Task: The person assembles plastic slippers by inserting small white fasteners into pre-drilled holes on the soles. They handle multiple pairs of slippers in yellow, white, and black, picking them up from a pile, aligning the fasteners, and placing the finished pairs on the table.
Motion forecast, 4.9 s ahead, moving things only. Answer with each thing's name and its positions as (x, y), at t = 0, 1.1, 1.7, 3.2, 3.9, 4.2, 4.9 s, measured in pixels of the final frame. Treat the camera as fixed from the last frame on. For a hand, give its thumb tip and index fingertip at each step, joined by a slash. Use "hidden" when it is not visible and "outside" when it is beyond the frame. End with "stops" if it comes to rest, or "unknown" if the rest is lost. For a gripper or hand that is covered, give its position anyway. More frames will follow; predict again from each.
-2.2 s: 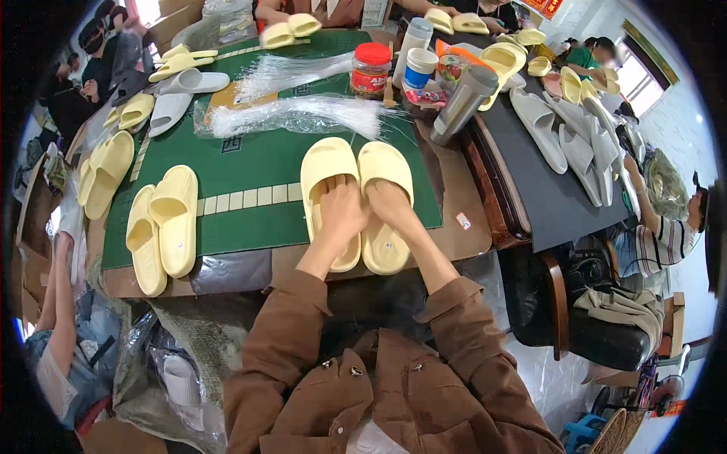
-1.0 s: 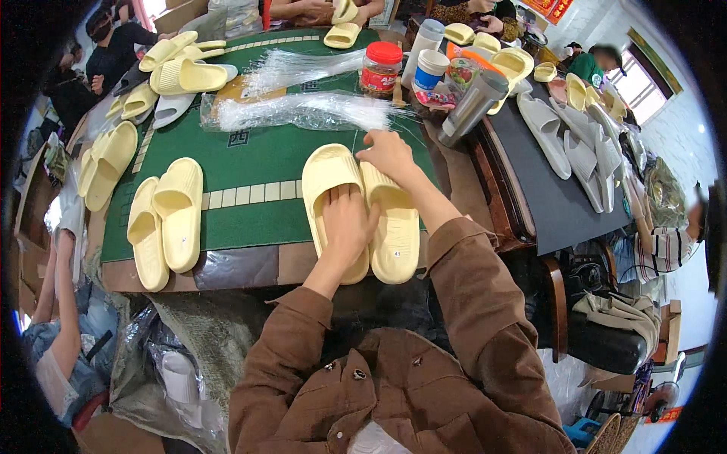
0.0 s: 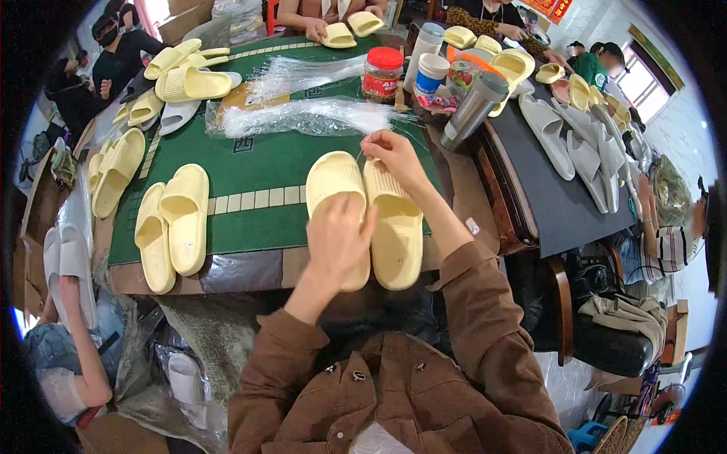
yellow slipper: (337, 219) (337, 219) (337, 219) (354, 223) (328, 207) (259, 203) (215, 199)
yellow slipper: (395, 222) (395, 222) (395, 222) (403, 225) (372, 215) (303, 210) (259, 207)
light grey slipper: hidden hidden hidden hidden hidden (608, 159) (571, 164)
left hand: (374, 209)/(357, 197) (350, 145)/(353, 145) (356, 151)/(355, 151) (388, 221)/(384, 187) (346, 218)/(366, 196) (270, 221)/(285, 191) (227, 220)/(239, 188)
right hand: (363, 146)/(363, 147) (371, 148)/(367, 143) (373, 147)/(370, 142) (393, 145)/(392, 136) (598, 189)/(602, 181) (609, 176)/(618, 178) (576, 198)/(584, 199)

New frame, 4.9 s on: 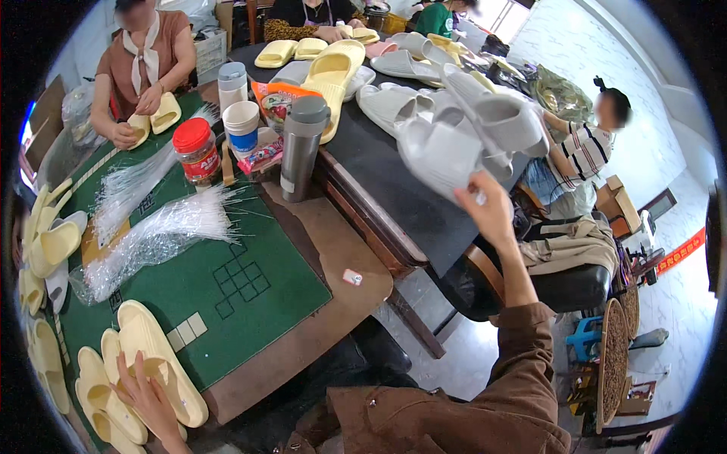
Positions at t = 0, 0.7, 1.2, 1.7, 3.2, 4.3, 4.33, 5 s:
yellow slipper: (125, 376) (122, 372) (125, 381) (126, 385) (109, 390) stops
yellow slipper: (159, 362) (159, 363) (160, 361) (152, 361) (130, 373) stops
light grey slipper: (441, 155) (402, 199) (403, 198) (423, 195) (222, 361) stops
light grey slipper: hidden (475, 179) (460, 175) (488, 180) (242, 316) (246, 323) stops
thin white plastic fastener: hidden hidden hidden hidden hidden (233, 222) (233, 222) (275, 246)
left hand: (145, 383)/(135, 353) (143, 381)/(134, 353) (156, 386)/(127, 363) (143, 388)/(113, 366) (207, 350)/(186, 316) (190, 248)/(180, 226) stops
right hand: (459, 192)/(469, 187) (414, 216)/(422, 206) (483, 213)/(478, 171) (518, 170)/(520, 146) (257, 297)/(238, 259) (242, 218)/(239, 214) (245, 218)/(240, 215) (291, 242)/(287, 239)

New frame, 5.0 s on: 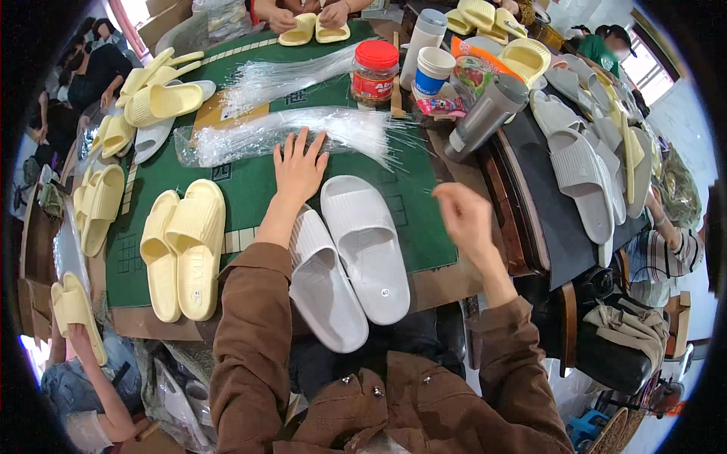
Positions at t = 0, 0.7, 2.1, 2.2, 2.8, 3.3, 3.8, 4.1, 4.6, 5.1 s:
light grey slipper: (365, 249) (365, 249) (365, 249) (365, 249) (365, 248) (384, 271) (383, 283) stops
thin white plastic fastener: (429, 191) (520, 220) (341, 294) (340, 288) (299, 187) (341, 190) (346, 183) (343, 182) (338, 186) (350, 176)
left hand: (322, 156)/(320, 133) (318, 192)/(318, 179) (309, 308)/(314, 299) (313, 306)/(314, 295) (364, 264)/(328, 235) (369, 266)/(346, 256) (367, 264)/(350, 259) (365, 263)/(347, 257) (365, 270)/(342, 261) (345, 188)/(344, 178)
right hand: (447, 194)/(444, 190) (534, 238)/(523, 231) (379, 298)/(377, 294) (378, 290)/(374, 285) (362, 248)/(361, 237) (383, 271)/(375, 260) (405, 192)/(399, 187) (348, 168)/(350, 168) (351, 173)/(346, 170) (359, 169)/(352, 160)

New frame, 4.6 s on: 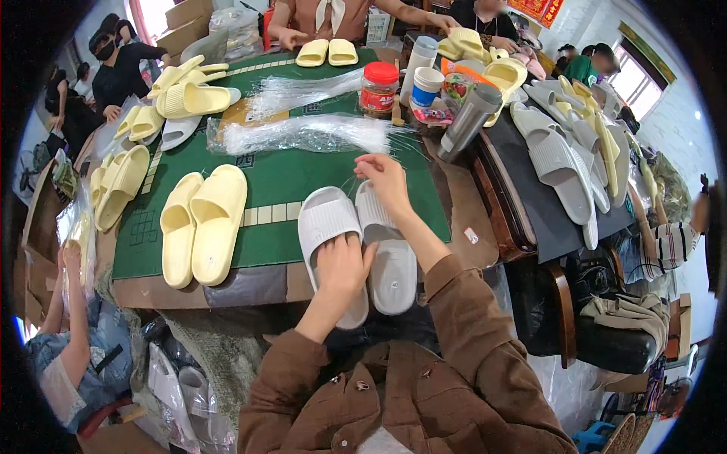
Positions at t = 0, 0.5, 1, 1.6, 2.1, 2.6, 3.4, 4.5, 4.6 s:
thin white plastic fastener: (351, 174) (362, 165) (355, 171) (364, 175) (364, 166) (355, 181) hidden (362, 160) (359, 160)
left hand: (372, 243)/(352, 237) (357, 175)/(357, 168) (356, 175)/(355, 173) (362, 185)/(360, 183) (356, 168)/(354, 166) (572, 401)/(608, 355) (388, 168)/(395, 156) (349, 174)/(353, 177) (348, 175)/(352, 177)
right hand: (362, 162)/(358, 162) (370, 159)/(364, 153) (366, 161)/(360, 155) (368, 157)/(362, 157) (375, 156)/(369, 159) (364, 162)/(358, 166) (372, 159)/(366, 160) (378, 158)/(375, 153) (374, 160)/(371, 155)

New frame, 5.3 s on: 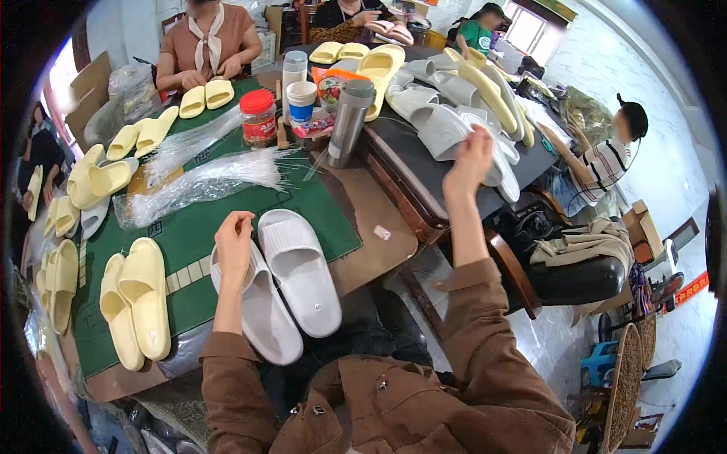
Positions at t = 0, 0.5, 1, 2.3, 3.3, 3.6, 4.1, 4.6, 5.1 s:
light grey slipper: (259, 302) (247, 291) (259, 290) (118, 332) stops
light grey slipper: (299, 271) (301, 270) (310, 267) (143, 308) stops
light grey slipper: (458, 142) (460, 142) (466, 125) (267, 298) (261, 286) (263, 289) stops
light grey slipper: (496, 161) (501, 160) (497, 162) (328, 239) (303, 264) stops
thin white plastic fastener: hidden hidden hidden hidden hidden (344, 213) (291, 212) (255, 211) (249, 208)
left hand: (244, 219)/(248, 217) (304, 300)/(299, 277) (304, 280)/(281, 260) (138, 317)/(128, 300) (252, 271)/(247, 246) (254, 274)/(250, 250) (198, 254)/(225, 238) (254, 230)/(251, 226) (233, 217)/(232, 217)
right hand: (474, 130)/(468, 126) (470, 145)/(482, 131) (500, 141)/(502, 130) (347, 233)/(349, 217) (331, 260)/(323, 234) (336, 236)/(318, 232) (304, 194)/(283, 189) (267, 218)/(264, 215) (259, 219)/(261, 218)

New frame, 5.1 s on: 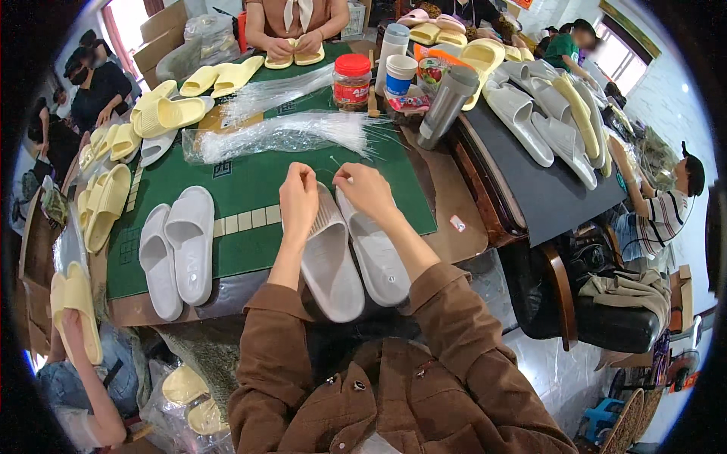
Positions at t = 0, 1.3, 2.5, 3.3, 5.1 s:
light grey slipper: (518, 123) (518, 123) (518, 123) (518, 123) (506, 182)
light grey slipper: (566, 148) (566, 148) (566, 148) (566, 148) (505, 140)
thin white plastic fastener: (329, 167) hidden (372, 151) hidden hidden
left hand: (311, 173)/(310, 172) (319, 176)/(320, 181) (322, 182)/(321, 183) (320, 182)/(324, 181) (353, 264)/(354, 237)
right hand: (338, 180)/(339, 180) (345, 170)/(342, 171) (361, 161)/(355, 162) (564, 154)/(558, 151) (518, 161)/(517, 143)

